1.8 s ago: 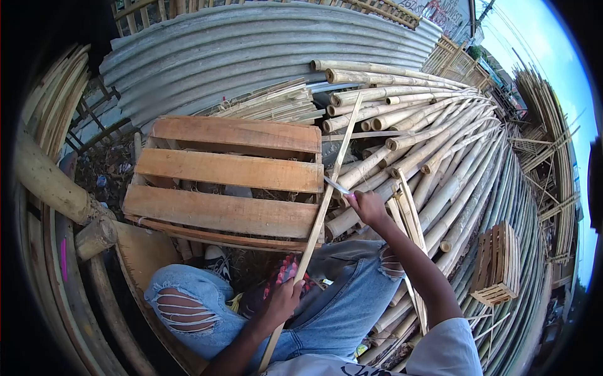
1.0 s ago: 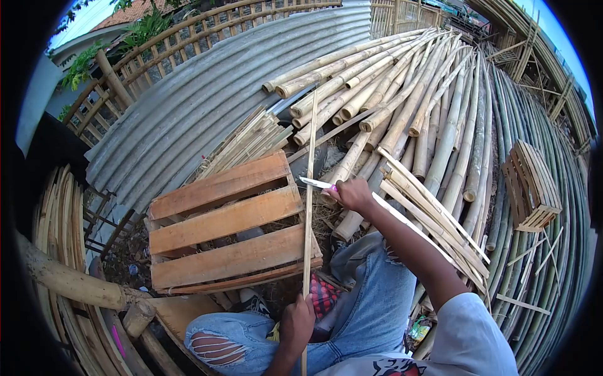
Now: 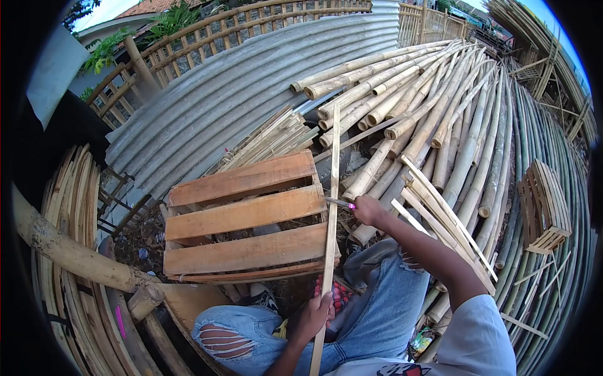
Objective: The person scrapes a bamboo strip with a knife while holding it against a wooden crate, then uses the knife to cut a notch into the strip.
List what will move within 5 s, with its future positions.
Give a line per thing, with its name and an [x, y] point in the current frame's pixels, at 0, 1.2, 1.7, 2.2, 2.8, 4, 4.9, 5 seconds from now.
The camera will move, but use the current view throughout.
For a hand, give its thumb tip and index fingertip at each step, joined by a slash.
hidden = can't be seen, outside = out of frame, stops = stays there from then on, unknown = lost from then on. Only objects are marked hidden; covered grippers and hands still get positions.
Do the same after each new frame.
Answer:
long thin bamboo strip: [331, 235] [328, 220] [327, 220] [326, 218] [325, 221] [323, 215] stops
knife with pink handle: [348, 205] [380, 222] [447, 189] [442, 202] [392, 154] [425, 188] [329, 185] [322, 190]
left hand: [329, 293]/[330, 307] [319, 294]/[314, 298] stops
right hand: [350, 212]/[357, 211] [379, 227]/[379, 236] [442, 189]/[438, 198] [437, 202]/[433, 209] [385, 157]/[382, 167] [420, 190]/[416, 200] [338, 186]/[346, 192] [327, 192]/[338, 197]

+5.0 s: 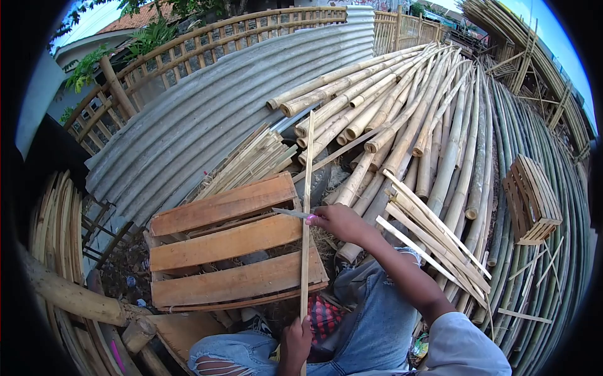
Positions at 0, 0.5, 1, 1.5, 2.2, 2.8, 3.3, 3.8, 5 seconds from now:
long thin bamboo strip: [305, 240] [304, 242] [305, 241] [304, 242] [304, 242] [311, 243] [311, 247] [305, 242] [297, 258]
knife with pink handle: [304, 216] [306, 229] [323, 204] [326, 200] [321, 203] [321, 238] [331, 200] [319, 221] [313, 221]
left hand: [308, 318]/[308, 327] [307, 319]/[305, 326] [307, 320]/[304, 326] [308, 318]/[305, 326] [308, 319]/[304, 327] [310, 323]/[303, 328] [309, 324]/[304, 329] [309, 322]/[304, 329] [295, 351]/[286, 352]
right hand: [310, 219]/[321, 221] [310, 228]/[319, 232] [315, 229]/[328, 232] [331, 197]/[341, 217] [318, 213]/[322, 216] [326, 237]/[326, 232] [334, 203]/[336, 197] [323, 223]/[324, 218] [321, 221]/[328, 225]

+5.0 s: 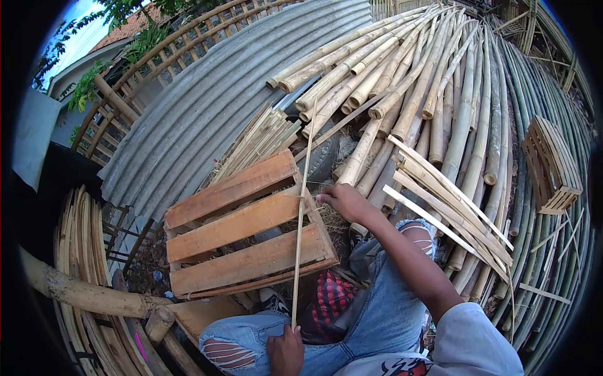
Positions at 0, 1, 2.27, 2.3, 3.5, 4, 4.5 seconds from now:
long thin bamboo strip: [300, 235] [305, 228] [306, 240] [306, 240] [296, 250] stops
knife with pink handle: [312, 196] [317, 201] [319, 218] [317, 214] [313, 210] [305, 208] [311, 209]
left hand: [300, 331]/[293, 332] [314, 271]/[305, 273] [311, 279]/[315, 286] [311, 279]/[315, 285] [301, 281]/[305, 293] [290, 274]/[297, 287] [298, 278]/[302, 288]
right hand: [319, 196]/[328, 199] [320, 204]/[331, 203] [320, 220]/[333, 213] [319, 216]/[332, 209] [310, 217]/[325, 210] [306, 209]/[323, 202] [310, 212]/[329, 210]

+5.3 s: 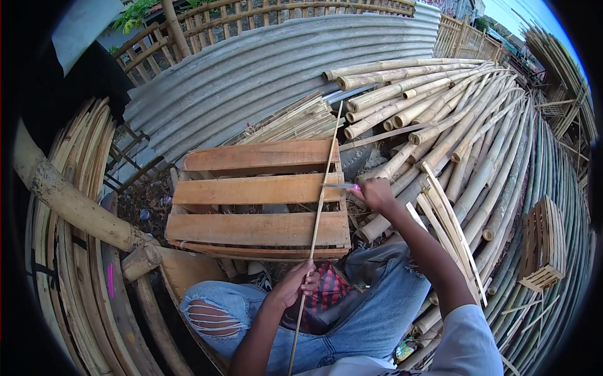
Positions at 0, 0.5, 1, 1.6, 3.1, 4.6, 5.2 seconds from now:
long thin bamboo strip: [316, 230] [328, 230] [326, 230] [336, 230] [333, 231] [331, 230] [332, 227]
knife with pink handle: [351, 186] [355, 192] [351, 195] [349, 216] [352, 208] [343, 210] [354, 184]
left hand: [312, 260]/[311, 274] [320, 258]/[319, 273] [322, 264]/[321, 275] [326, 265]/[327, 274] [322, 267]/[321, 281] stops
right hand: [348, 190]/[363, 190] [358, 197]/[366, 196] [358, 201]/[367, 202] [352, 222]/[365, 216] [356, 208]/[361, 214] [346, 211]/[357, 210] [355, 188]/[364, 191]

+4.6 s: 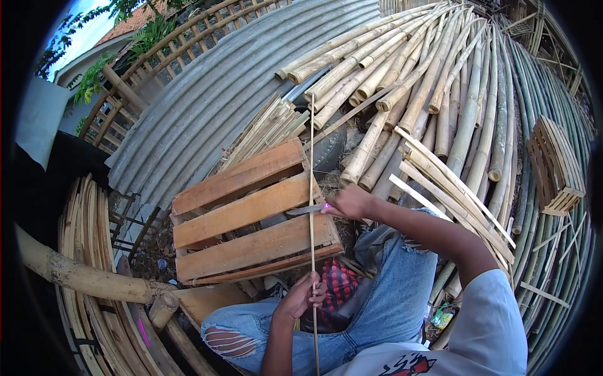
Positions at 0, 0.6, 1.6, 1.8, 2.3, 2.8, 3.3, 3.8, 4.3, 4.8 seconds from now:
knife with pink handle: [320, 207] [325, 176] [319, 186] [326, 190] [318, 187] [325, 179] [323, 183] [323, 191] [336, 176] [324, 190]
right hand: [323, 208]/[337, 202] [326, 181]/[338, 180] [319, 192]/[334, 182] [323, 198]/[337, 188] [318, 189]/[333, 181] [325, 184]/[340, 177] [323, 188]/[339, 181] [322, 196]/[337, 188] [332, 185]/[346, 177] [325, 195]/[339, 188]

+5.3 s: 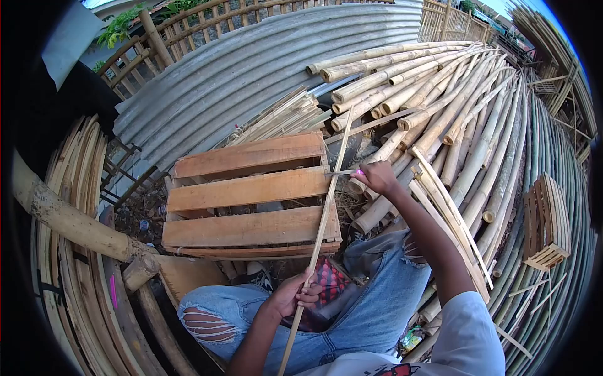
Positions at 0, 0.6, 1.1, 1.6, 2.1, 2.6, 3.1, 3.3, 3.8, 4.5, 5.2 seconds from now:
long thin bamboo strip: [320, 233] [325, 230] [323, 229] [325, 230] [325, 231] [326, 229] [323, 230] [322, 229] [320, 227] [319, 216] [318, 221]
knife with pink handle: [353, 172] [349, 178] [339, 182] [335, 204] [337, 201] [338, 215] [365, 165] [343, 185] [329, 216] [335, 189] [343, 165]
left hand: [307, 270]/[309, 287] [311, 269]/[313, 286] [312, 268]/[313, 285] [313, 272]/[315, 288] [316, 274]/[318, 284] [317, 275]/[319, 283] [313, 281]/[316, 286] [314, 279]/[317, 286] [319, 280]/[318, 288] [312, 278]/[310, 294] [313, 270]/[312, 288]
right hand: [351, 174]/[364, 173] [347, 181]/[360, 182] [338, 189]/[351, 188] [336, 206]/[349, 202] [336, 200]/[350, 198] [338, 221]/[350, 213] [362, 166]/[376, 173] [343, 187]/[356, 191] [327, 222]/[339, 215] [333, 193]/[348, 191] [340, 169]/[356, 173]

